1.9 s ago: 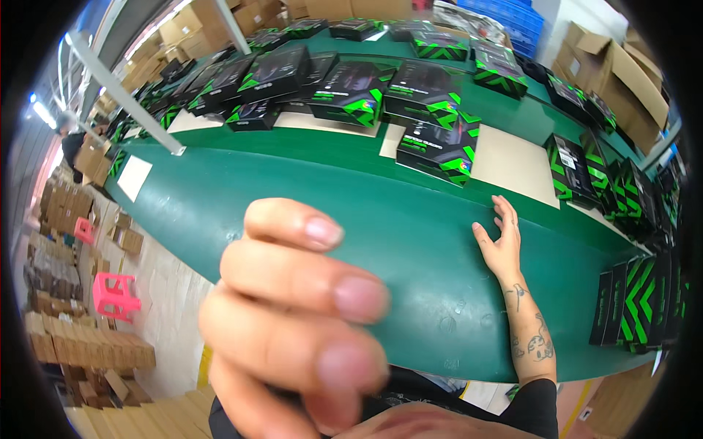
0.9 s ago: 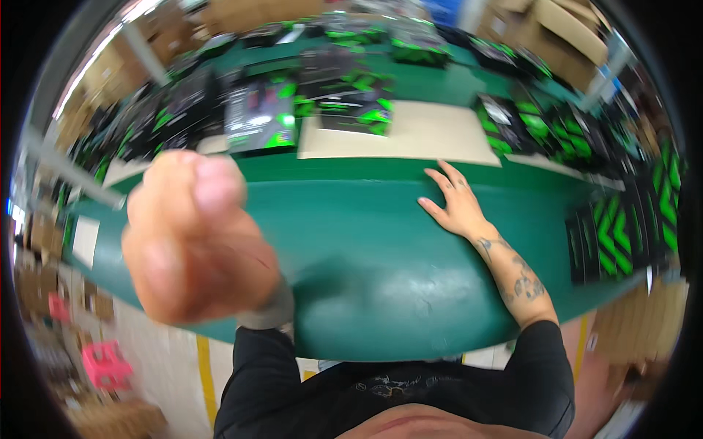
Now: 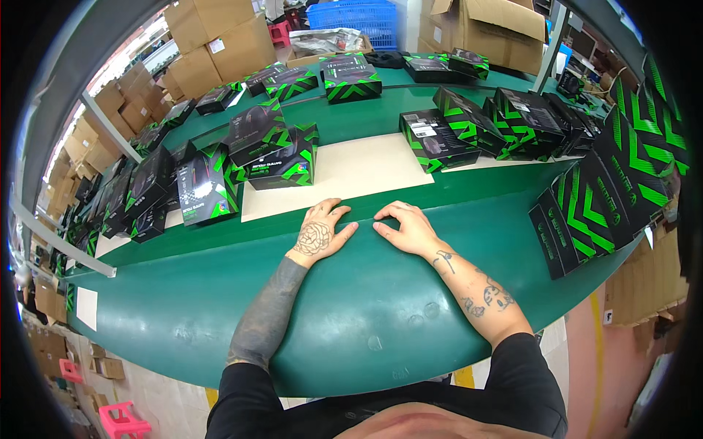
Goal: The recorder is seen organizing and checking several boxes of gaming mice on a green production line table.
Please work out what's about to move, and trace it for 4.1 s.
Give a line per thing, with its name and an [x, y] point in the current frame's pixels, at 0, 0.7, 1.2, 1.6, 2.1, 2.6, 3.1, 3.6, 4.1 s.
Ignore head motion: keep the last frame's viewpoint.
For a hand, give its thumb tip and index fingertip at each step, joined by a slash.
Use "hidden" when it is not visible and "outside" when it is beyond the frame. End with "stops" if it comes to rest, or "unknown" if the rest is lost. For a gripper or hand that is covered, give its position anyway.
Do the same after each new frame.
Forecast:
black and green gaming mouse box: [434, 140] [434, 140] [434, 140] [434, 140] [434, 140] [434, 140] [429, 164] [399, 209] [416, 250]
black and green gaming mouse box: [470, 119] [470, 119] [470, 119] [470, 119] [456, 118] [437, 127] [414, 128] [384, 252] [335, 313]
left hand: [353, 226]/[346, 208] [361, 224]/[358, 221] [367, 225]/[363, 221] [368, 221]/[364, 219] [379, 220]/[376, 218] [390, 197]/[376, 182] [391, 150]/[396, 147] [374, 250]/[361, 213] [265, 299]/[263, 279]
right hand: [379, 227]/[380, 219] [386, 225]/[388, 217] [392, 226]/[394, 217] [415, 186]/[424, 161] [427, 151]/[447, 126] [466, 131]/[471, 125] [461, 149]/[456, 134] [454, 249]/[449, 193] [461, 235]/[459, 212]

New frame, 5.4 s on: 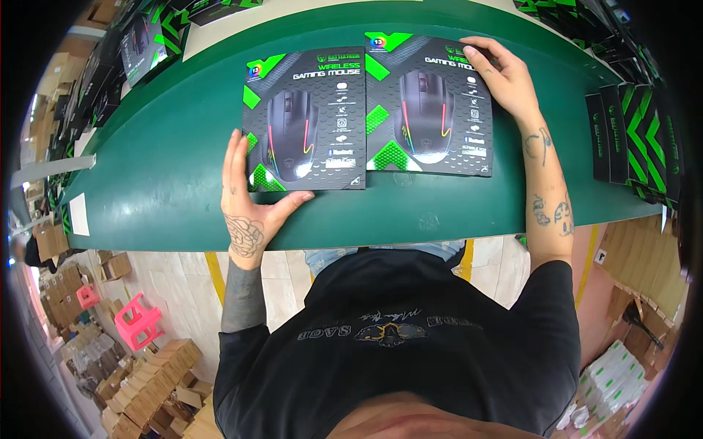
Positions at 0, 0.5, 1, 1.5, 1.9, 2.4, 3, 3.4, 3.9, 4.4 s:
black and green gaming mouse box: [428, 105] [429, 108] [456, 142] [460, 179] [461, 127] [463, 131] outside stops
black and green gaming mouse box: [305, 121] [313, 127] [138, 232] [336, 138] [342, 129] [349, 108] outside stops
black and green gaming mouse box: hidden hidden hidden hidden hidden hidden hidden [552, 3] [552, 3] outside
black and green gaming mouse box: hidden hidden hidden hidden hidden hidden hidden [544, 9] [544, 9] [518, 4]
black and green gaming mouse box: hidden hidden hidden hidden hidden hidden hidden [538, 16] [538, 16] [511, 12]
left hand: [311, 190]/[250, 138] [194, 190]/[207, 165] [250, 217]/[244, 198] [272, 217]/[267, 204] [296, 219]/[283, 197] [326, 197]/[304, 138] [315, 98]/[297, 64] [305, 110]/[293, 80] outside outside
right hand: [463, 54]/[459, 44] [427, 34]/outside [286, 141]/[282, 75] [435, 106]/[408, 38] [624, 64]/outside [479, 191]/[500, 136] [472, 44]/[474, 31] [457, 39]/[459, 36] [599, 30]/[572, 15] [585, 12]/outside

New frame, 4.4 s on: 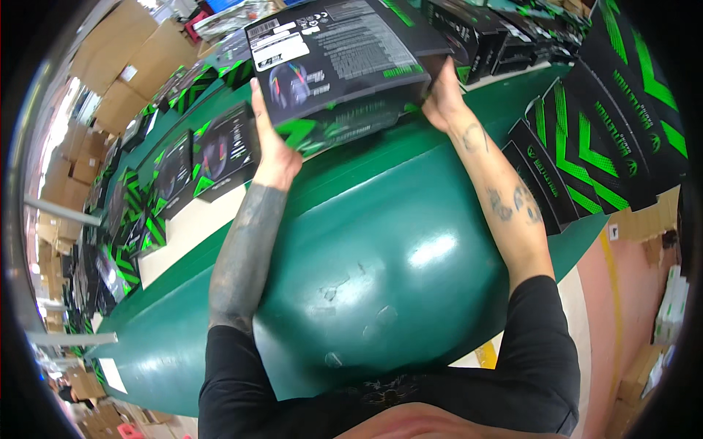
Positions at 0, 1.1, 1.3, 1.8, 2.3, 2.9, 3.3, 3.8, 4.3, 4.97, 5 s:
black and green gaming mouse box: [335, 60] [234, 359] [232, 353] [196, 352] [206, 363] [206, 363] [206, 363] [230, 336] [205, 356] [246, 348] [246, 351]
black and green gaming mouse box: [346, 119] [308, 310] [301, 300] [301, 300] [279, 300] [329, 342] [342, 343] stops
black and green gaming mouse box: [349, 133] hidden hidden hidden hidden [269, 282] [284, 279] [306, 280] [302, 281] [295, 291] [289, 298]
black and green gaming mouse box: [354, 143] [388, 226] [419, 210] [432, 242] [439, 234] stops
left hand: [244, 97]/[274, 83] [220, 399]/[192, 362] [199, 386]/[178, 349] [188, 384]/[176, 369] [263, 345]/[231, 310] [234, 362]/[219, 352] [320, 372]/[271, 320] [241, 372]/[220, 348] [262, 381]/[244, 379] [284, 381]/[217, 355] [287, 383]/[217, 355]
right hand: [437, 48]/[401, 48] [431, 251]/[434, 207] [473, 247]/[490, 193] [428, 292]/[421, 251] [304, 313]/[307, 272] [412, 258]/[379, 254] [335, 270]/[336, 209] [349, 285]/[349, 223] [346, 284]/[346, 224] [340, 316]/[338, 223] [336, 342]/[335, 224]

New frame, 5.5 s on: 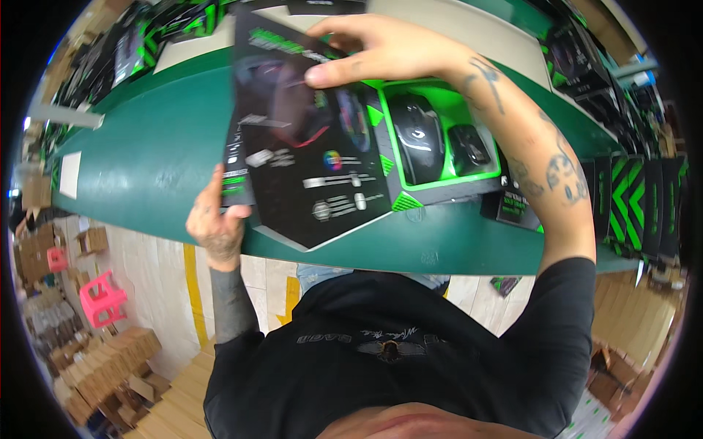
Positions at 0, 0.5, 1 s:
black and green gaming mouse box: [237, 170] [271, 179] [311, 190]
black and green gaming mouse box: [431, 137] [459, 128] [452, 113]
left hand: [249, 203]/[218, 172] [319, 235]/[289, 183] [330, 188]/[324, 164]
right hand: [314, 87]/[317, 49] [294, 71]/outside [309, 30]/outside

